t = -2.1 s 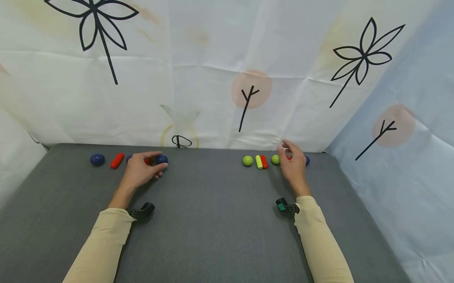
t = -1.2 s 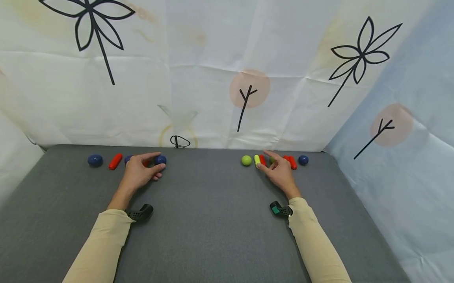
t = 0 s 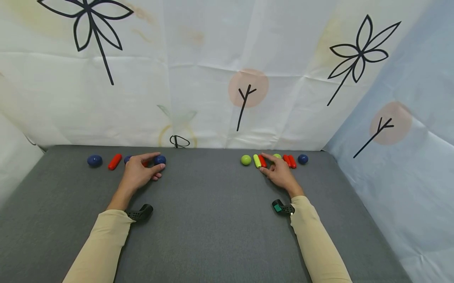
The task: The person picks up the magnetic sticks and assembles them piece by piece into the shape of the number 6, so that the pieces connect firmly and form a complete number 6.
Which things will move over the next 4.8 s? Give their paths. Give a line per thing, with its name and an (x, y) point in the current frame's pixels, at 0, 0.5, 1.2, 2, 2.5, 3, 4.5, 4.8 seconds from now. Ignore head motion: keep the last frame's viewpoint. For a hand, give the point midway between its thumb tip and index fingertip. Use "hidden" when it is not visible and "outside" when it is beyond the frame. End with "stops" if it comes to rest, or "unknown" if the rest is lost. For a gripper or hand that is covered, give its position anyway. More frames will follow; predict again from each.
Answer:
blue magnetic ball: (160, 161) (160, 161) (174, 161) (195, 153) stops
red magnetic stick: (262, 161) (263, 161) (263, 160) (263, 161) (264, 159) (264, 151) (211, 154) (210, 154)
left hand: (159, 160) (159, 160) (174, 161) (194, 151) stops
right hand: (260, 162) (261, 162) (262, 161) (262, 161) (264, 159) (263, 152) (208, 153) (208, 153)

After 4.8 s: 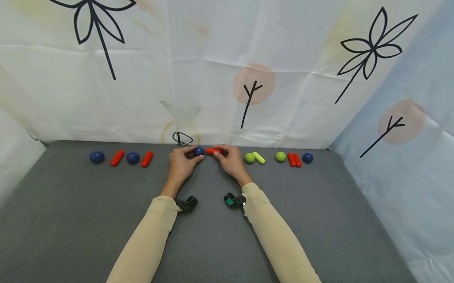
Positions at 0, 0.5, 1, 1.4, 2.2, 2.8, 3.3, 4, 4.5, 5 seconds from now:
green magnetic ball: (250, 158) (250, 158) (250, 158) (250, 158) (250, 158) (249, 158) (248, 159) (242, 156) (228, 152) (225, 152)
right hand: (211, 150) (211, 150) (212, 149) (218, 145) (248, 151) (245, 156) (244, 158) (238, 155) (223, 151) (220, 151)

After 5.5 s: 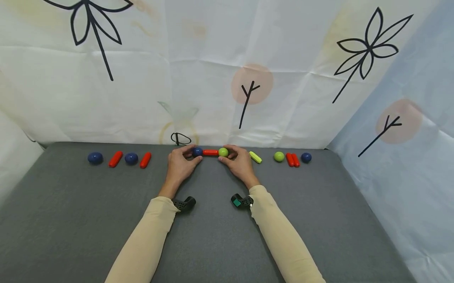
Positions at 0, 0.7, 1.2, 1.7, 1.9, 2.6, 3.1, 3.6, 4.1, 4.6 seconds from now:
red magnetic stick: (145, 160) (145, 160) (145, 160) (145, 160) (145, 160) (145, 160) (145, 160) (148, 159) (150, 160) (164, 157)
left hand: (197, 150) (197, 150) (197, 150) (197, 149) (195, 148) (159, 142) (149, 150) (148, 156) (150, 159) (161, 158)

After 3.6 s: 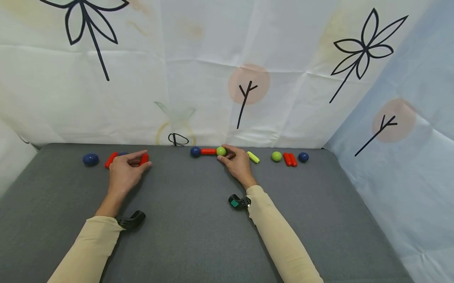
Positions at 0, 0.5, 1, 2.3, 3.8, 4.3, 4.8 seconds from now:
red magnetic stick: (145, 160) (147, 161) (161, 158) (193, 163) stops
left hand: (145, 157) (147, 160) (158, 159) (193, 160) stops

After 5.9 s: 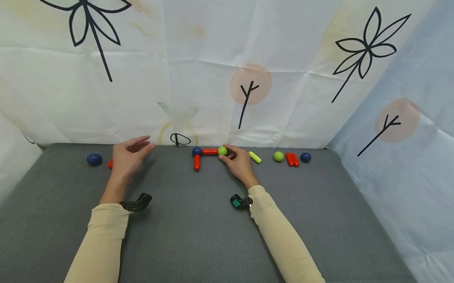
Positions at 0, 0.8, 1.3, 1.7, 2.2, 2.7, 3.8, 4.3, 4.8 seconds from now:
blue magnetic ball: (128, 158) (129, 157) (133, 158) (134, 158) (156, 156) (188, 170) (195, 174) stops
left hand: (149, 140) (129, 152) (131, 155) (133, 155) (155, 154) (187, 170) (194, 175) stops

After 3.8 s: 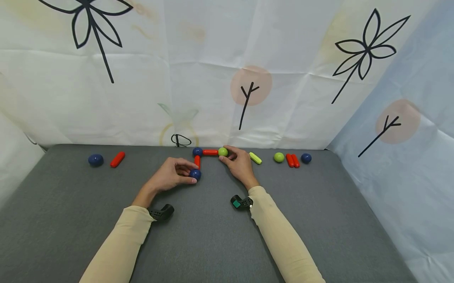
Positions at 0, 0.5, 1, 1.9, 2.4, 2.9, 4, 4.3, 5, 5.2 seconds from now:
red magnetic stick: (118, 160) (118, 160) (118, 160) (118, 160) (118, 160) hidden (120, 160) (123, 160) (148, 158) (156, 160)
left hand: (195, 176) (195, 176) (195, 176) (195, 175) (188, 169) (146, 150) (122, 158) (125, 158) (148, 154) (157, 158)

